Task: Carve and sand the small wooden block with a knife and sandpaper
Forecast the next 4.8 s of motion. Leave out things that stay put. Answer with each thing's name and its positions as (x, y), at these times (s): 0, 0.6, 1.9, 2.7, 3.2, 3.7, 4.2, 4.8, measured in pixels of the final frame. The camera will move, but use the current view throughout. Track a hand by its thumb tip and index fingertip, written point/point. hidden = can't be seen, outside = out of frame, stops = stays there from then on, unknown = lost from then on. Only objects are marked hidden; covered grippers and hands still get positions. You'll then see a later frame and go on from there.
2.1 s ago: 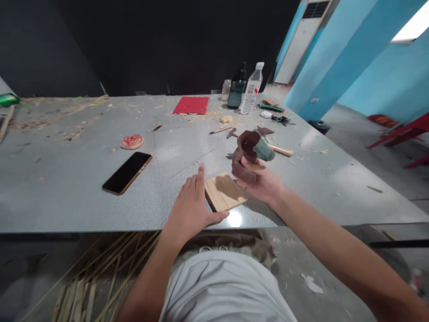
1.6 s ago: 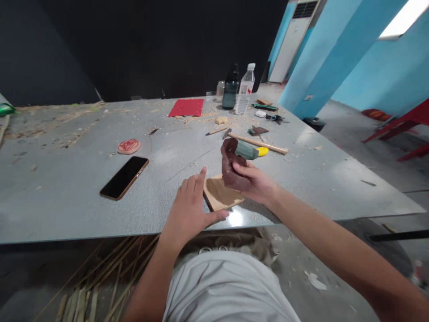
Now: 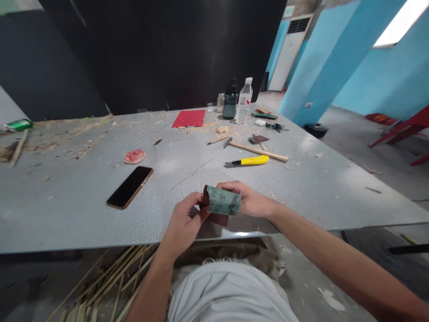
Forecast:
small square wooden block: hidden (218, 192) hidden (218, 204) (217, 199) (215, 198) (220, 202) (218, 202)
green-backed brown sandpaper sheet: (221, 203) (226, 205) (219, 207) (216, 195) (217, 198) (221, 196) (223, 189) (221, 194)
left hand: (210, 205)/(210, 209) (207, 203)/(210, 203) (207, 202)/(208, 208) (221, 214)/(208, 180) (214, 214)/(205, 176) (218, 214)/(209, 180) (221, 217)/(213, 188) (218, 216)/(213, 188)
right hand: (218, 209)/(219, 205) (221, 200)/(220, 193) (219, 196)/(218, 197) (228, 195)/(211, 194) (234, 205)/(211, 203) (235, 204)/(213, 202) (240, 200)/(215, 194) (237, 206)/(211, 201)

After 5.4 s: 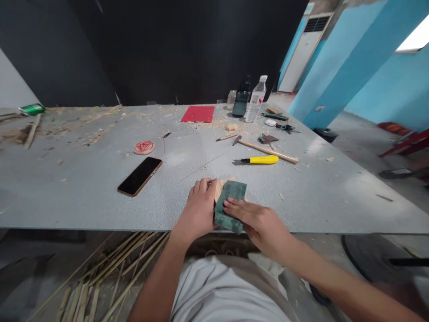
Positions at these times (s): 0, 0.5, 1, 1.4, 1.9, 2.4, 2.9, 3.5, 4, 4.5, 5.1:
small square wooden block: (225, 194) (226, 194) (226, 194) (223, 193) (220, 193) (223, 194) (224, 194) (228, 200) (234, 201) (238, 198) (231, 201)
green-backed brown sandpaper sheet: (231, 206) (235, 205) (236, 206) (232, 197) (229, 198) (232, 208) (230, 207) (241, 195) (239, 189) (252, 188) (250, 193)
left hand: (221, 211)/(222, 184) (223, 211)/(221, 182) (222, 211)/(222, 183) (224, 214)/(222, 182) (224, 213)/(219, 179) (223, 214)/(224, 185) (224, 215)/(224, 189) (229, 217)/(224, 188) (246, 215)/(230, 187) (248, 212)/(229, 181) (246, 225)/(229, 177)
right hand: (250, 217)/(221, 206) (255, 219)/(225, 207) (258, 218)/(228, 206) (250, 210)/(223, 202) (242, 208)/(219, 201) (249, 217)/(223, 206) (250, 218)/(222, 206) (256, 208)/(232, 193) (251, 202)/(231, 188) (246, 192)/(240, 188) (248, 199)/(238, 187)

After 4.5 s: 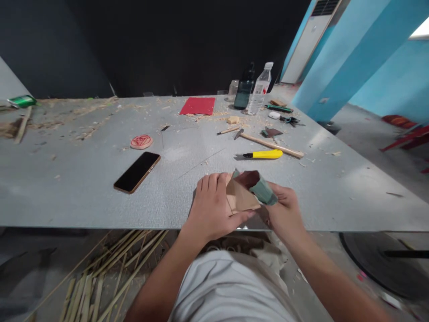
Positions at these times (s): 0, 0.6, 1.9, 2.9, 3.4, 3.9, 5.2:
small square wooden block: (240, 195) (234, 200) (237, 208) (233, 209) (232, 205) (235, 207) (231, 190)
green-backed brown sandpaper sheet: (255, 185) (255, 191) (254, 195) (255, 185) (267, 172) (243, 191) (258, 169)
left hand: (251, 210)/(231, 177) (250, 226)/(231, 173) (252, 230)/(235, 183) (247, 242)/(232, 180) (246, 242)/(229, 175) (249, 226)/(234, 185) (234, 195)/(219, 168)
right hand: (249, 189)/(242, 184) (252, 197)/(242, 185) (258, 215)/(248, 199) (262, 197)/(250, 185) (269, 176)/(265, 177) (259, 199)/(234, 186) (260, 169)/(259, 170)

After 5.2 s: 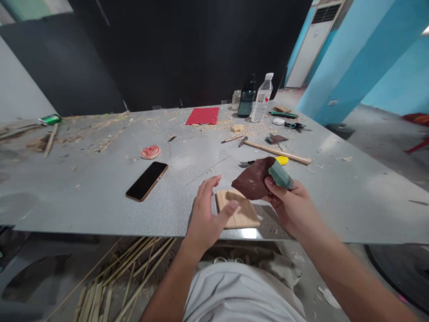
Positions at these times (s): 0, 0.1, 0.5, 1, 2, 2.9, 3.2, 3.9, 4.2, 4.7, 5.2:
green-backed brown sandpaper sheet: (261, 178) (257, 184) (272, 191) (273, 212) (253, 220) (244, 223) (245, 219) (251, 222) (253, 222) (258, 222) (262, 194)
left hand: (238, 204)/(224, 178) (234, 198)/(228, 179) (263, 196)/(259, 198) (266, 198)/(260, 202) (248, 210)/(241, 209) (237, 208)/(240, 208) (240, 208)/(237, 203) (241, 206)/(241, 200) (242, 209)/(244, 204) (244, 208)/(249, 206) (242, 230)/(230, 189)
right hand: (263, 178)/(263, 179) (264, 178)/(264, 178) (274, 194)/(275, 193) (278, 188)/(281, 204) (255, 206)/(249, 204) (244, 207)/(240, 207) (251, 206)/(249, 208) (245, 207)/(244, 202) (245, 208)/(240, 197) (251, 211)/(244, 202) (268, 194)/(261, 190)

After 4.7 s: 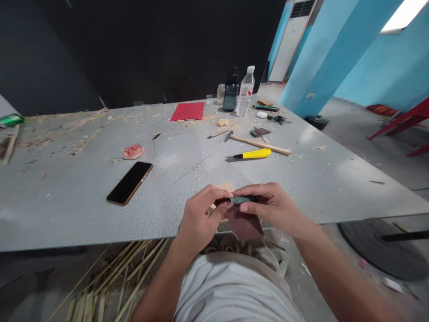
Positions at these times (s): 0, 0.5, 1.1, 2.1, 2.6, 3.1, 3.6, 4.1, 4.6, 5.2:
small square wooden block: (224, 194) (225, 203) (224, 201) (226, 206) (230, 201) (225, 196) (221, 196) (223, 197) (220, 193) (224, 196)
green-backed brown sandpaper sheet: (243, 214) (246, 186) (238, 186) (232, 195) (260, 177) (237, 187) (216, 196) (223, 186) (250, 189) (240, 168)
left hand: (229, 202)/(233, 199) (229, 223)/(216, 183) (223, 221)/(212, 183) (232, 229)/(214, 193) (232, 221)/(212, 192) (230, 216)/(209, 191) (225, 212)/(207, 190) (232, 214)/(205, 184) (229, 210)/(203, 188) (230, 214)/(206, 184)
right hand: (236, 205)/(230, 196) (252, 186)/(245, 183) (246, 189)/(231, 178) (239, 202)/(223, 194) (252, 183)/(242, 172) unknown

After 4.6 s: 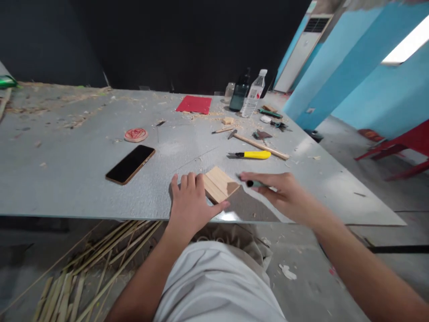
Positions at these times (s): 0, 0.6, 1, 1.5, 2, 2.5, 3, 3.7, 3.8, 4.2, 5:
small square wooden block: (221, 185) (224, 188) (224, 189) (226, 190) (225, 190) (225, 193) (223, 186) (223, 189) stops
green-backed brown sandpaper sheet: (253, 182) (244, 163) (232, 170) (223, 178) (224, 173) (219, 186) (223, 196) (236, 190) (230, 173) (243, 209) (242, 202)
right hand: (253, 188)/(238, 180) (246, 160)/(242, 158) (239, 171)/(224, 166) (230, 177)/(218, 181) (229, 179)/(221, 182) (229, 185)/(215, 181) (231, 194)/(225, 198) (239, 191)/(234, 197) (233, 176)/(226, 179) (248, 199)/(238, 202) (247, 201)/(238, 204)

